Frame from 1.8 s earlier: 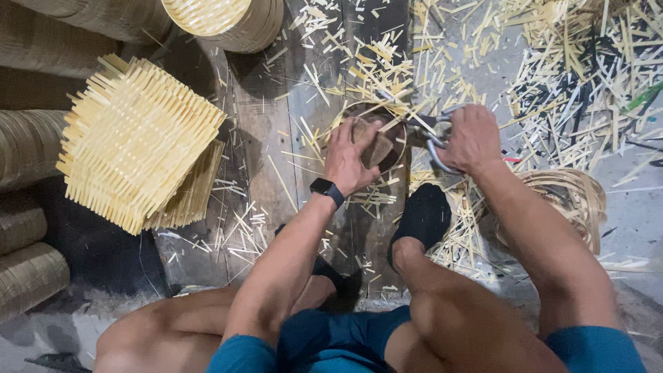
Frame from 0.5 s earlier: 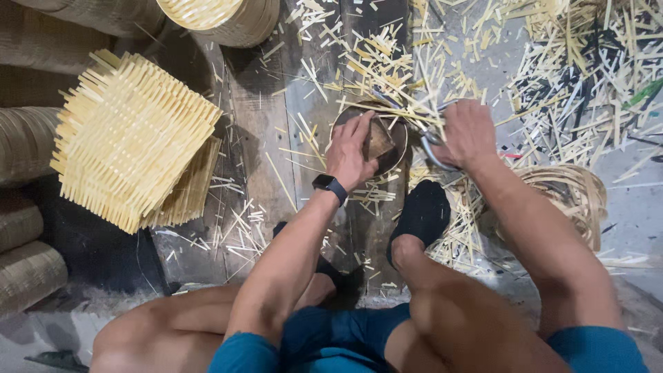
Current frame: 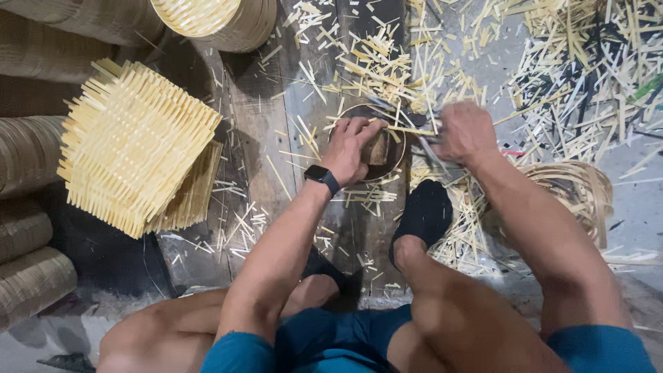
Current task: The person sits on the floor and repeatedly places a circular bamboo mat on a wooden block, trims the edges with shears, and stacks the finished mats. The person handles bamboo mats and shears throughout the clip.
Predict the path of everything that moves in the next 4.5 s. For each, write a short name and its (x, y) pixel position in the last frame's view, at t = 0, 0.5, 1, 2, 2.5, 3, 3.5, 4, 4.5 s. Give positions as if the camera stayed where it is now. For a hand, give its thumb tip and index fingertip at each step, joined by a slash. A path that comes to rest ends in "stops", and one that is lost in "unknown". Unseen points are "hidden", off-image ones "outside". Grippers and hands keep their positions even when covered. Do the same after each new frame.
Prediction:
large metal shears: (420, 128) (439, 122) (490, 97) stops
round wooden mold with block handle: (370, 144) (371, 144) (375, 142) (384, 156) (380, 148) (381, 145) (379, 154) (480, 133) (476, 137)
round woven bamboo tray: (369, 143) (369, 143) (373, 142) (381, 156) (379, 149) (380, 147) (364, 138) (348, 139) (343, 82)
left hand: (358, 164)/(384, 125) (355, 162)/(390, 131) (359, 109)/(351, 102) (346, 156)/(342, 158) (346, 156)/(350, 162) (357, 165)/(357, 172) (345, 138)/(345, 128) (323, 121)/(316, 115) (332, 132)/(348, 117)
right hand: (430, 142)/(456, 134) (451, 141)/(474, 133) (461, 131)/(474, 119) (415, 157)/(416, 159) (411, 157)/(414, 166) (407, 160)/(409, 161) (374, 155)/(389, 142) (463, 139)/(509, 114) (462, 139)/(507, 111)

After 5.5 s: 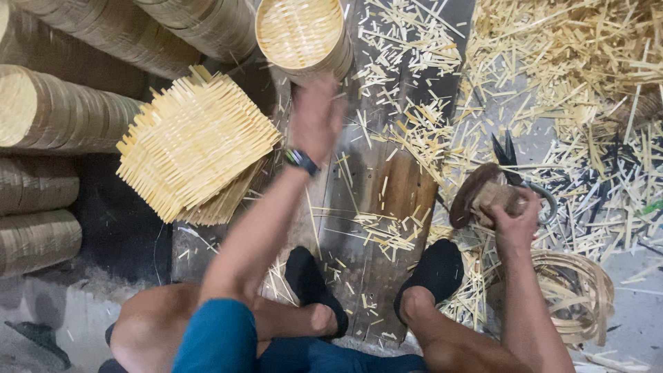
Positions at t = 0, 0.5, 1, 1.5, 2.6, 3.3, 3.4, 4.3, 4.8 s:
round wooden mold with block handle: (485, 198) (386, 198) (384, 195) (390, 217) hidden hidden hidden hidden hidden
woven bamboo mat: (202, 143) (202, 143) (203, 141) (351, 144) (389, 182) (413, 186) stops
left hand: (343, 115)/(337, 91) (348, 173)/(343, 156) (223, 153)/(219, 140) (353, 207)/(363, 196) (355, 185)/(349, 176) (362, 173)/(338, 148) (373, 178)/(353, 152) (428, 195)/(454, 196) (420, 219)/(436, 220)
right hand: (484, 203)/(506, 186) (421, 199)/(423, 189) (431, 202)/(426, 203) (455, 191)/(433, 189) (424, 196)/(436, 187) (631, 346)/(643, 349) (627, 340)/(646, 342) (550, 252)/(596, 202) (447, 247)/(451, 235)

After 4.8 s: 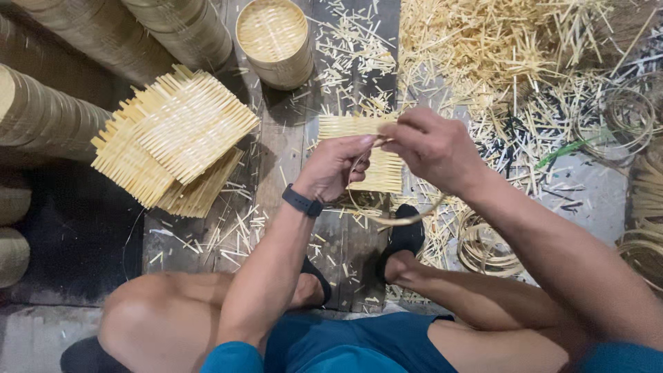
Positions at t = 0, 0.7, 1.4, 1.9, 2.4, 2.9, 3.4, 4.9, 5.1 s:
thin bamboo hoop: (396, 180) (385, 180) (360, 154) (355, 149) (351, 153) (352, 155) (355, 157) (351, 164) (350, 162)
left hand: (368, 137)/(379, 141) (351, 110)/(364, 136) (334, 110)/(322, 125) (322, 141)/(319, 137) (319, 147)/(316, 144) (320, 151)/(315, 145) (321, 153)/(317, 149) (351, 128)/(349, 131) (352, 127)/(349, 132)
right hand: (389, 142)/(391, 131) (371, 136)/(378, 124) (398, 120)/(405, 140) (388, 148)/(393, 147) (384, 155)/(388, 151) (385, 155)/(388, 151) (387, 157)/(389, 154) (366, 126)/(369, 134) (369, 121)/(369, 136)

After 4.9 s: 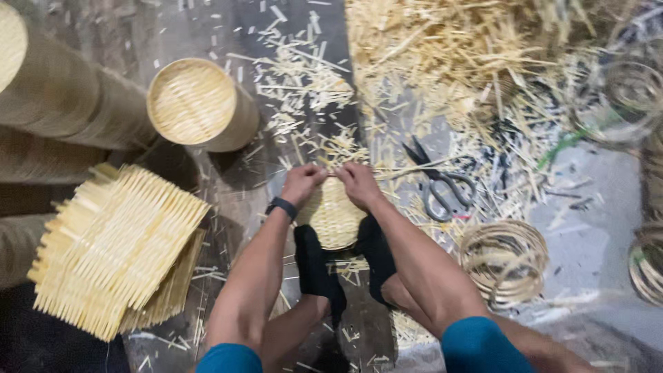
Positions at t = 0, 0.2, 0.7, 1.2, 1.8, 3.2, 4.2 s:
large metal shears: (434, 176) (434, 176) (434, 176) (434, 176) (432, 169) (430, 179) (414, 203)
round wooden mold with block handle: hidden hidden hidden hidden (366, 190) (361, 220) (364, 214)
woven bamboo mat: (334, 207) (333, 206) (342, 198) (336, 192) (373, 188) (361, 215) (365, 210)
thin bamboo hoop: (334, 209) (333, 208) (341, 200) (335, 194) hidden hidden hidden
left hand: (325, 172)/(324, 173) (325, 170)/(324, 175) (317, 168)/(307, 159) (306, 176)/(302, 179) (351, 208)/(352, 195) (376, 232)/(343, 205) (369, 237)/(361, 200)
right hand: (338, 170)/(344, 175) (340, 164)/(345, 176) (322, 159)/(332, 160) (321, 162)/(334, 159) (458, 194)/(473, 182) (433, 203)/(459, 180) (420, 217)/(439, 203)

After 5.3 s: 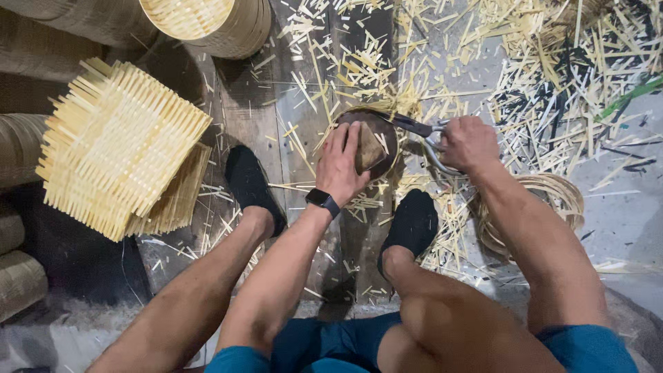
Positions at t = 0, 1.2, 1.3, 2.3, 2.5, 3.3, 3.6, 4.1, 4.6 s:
large metal shears: (427, 132) (417, 130) (419, 131) (413, 124) (414, 127) (412, 128) (475, 107) stops
round wooden mold with block handle: (366, 144) (358, 146) (357, 147) (361, 142) (358, 143) (361, 147) (363, 149) (373, 162) (372, 163)
woven bamboo mat: (366, 142) (357, 145) (356, 146) (361, 141) (358, 142) (361, 146) (363, 149) (374, 160) (373, 162)
thin bamboo hoop: hidden hidden hidden hidden hidden hidden (363, 149) (374, 160) (373, 162)
left hand: (367, 173)/(354, 121) (357, 177)/(363, 128) (357, 174)/(367, 130) (359, 175)/(361, 122) (362, 173)/(361, 121) (363, 179)/(383, 139) (357, 136)/(352, 108) (360, 128)/(356, 123) (341, 153)/(336, 153)
right hand: (440, 141)/(451, 134) (435, 137)/(449, 134) (435, 141)/(452, 133) (426, 140)/(448, 126) (433, 136)/(447, 128) (430, 140)/(448, 132) (466, 132)/(495, 118) (401, 140)/(405, 139) (410, 165)/(411, 164)

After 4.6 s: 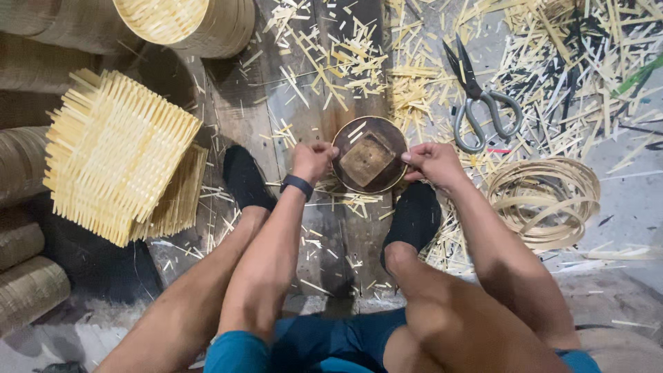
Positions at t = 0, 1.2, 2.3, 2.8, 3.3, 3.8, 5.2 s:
round wooden mold with block handle: (368, 156) (364, 148) (380, 150) (437, 123) (455, 138) (457, 137) (353, 137)
woven bamboo mat: (369, 155) (361, 148) (369, 132) (335, 145) (326, 127) outside outside
thin bamboo hoop: (369, 155) (361, 148) (369, 132) (335, 145) (326, 127) outside outside
left hand: (336, 148)/(331, 148) (338, 168)/(337, 170) (354, 130)/(352, 114) (302, 117)/(307, 137) (340, 166)/(347, 146) (185, 29)/(187, 18) (191, 146)/(171, 127)
right hand: (405, 156)/(408, 155) (390, 157)/(409, 134) (371, 155)/(393, 135) (439, 134)/(468, 110) (436, 141)/(476, 112) (435, 143)/(477, 113) (386, 145)/(383, 155)

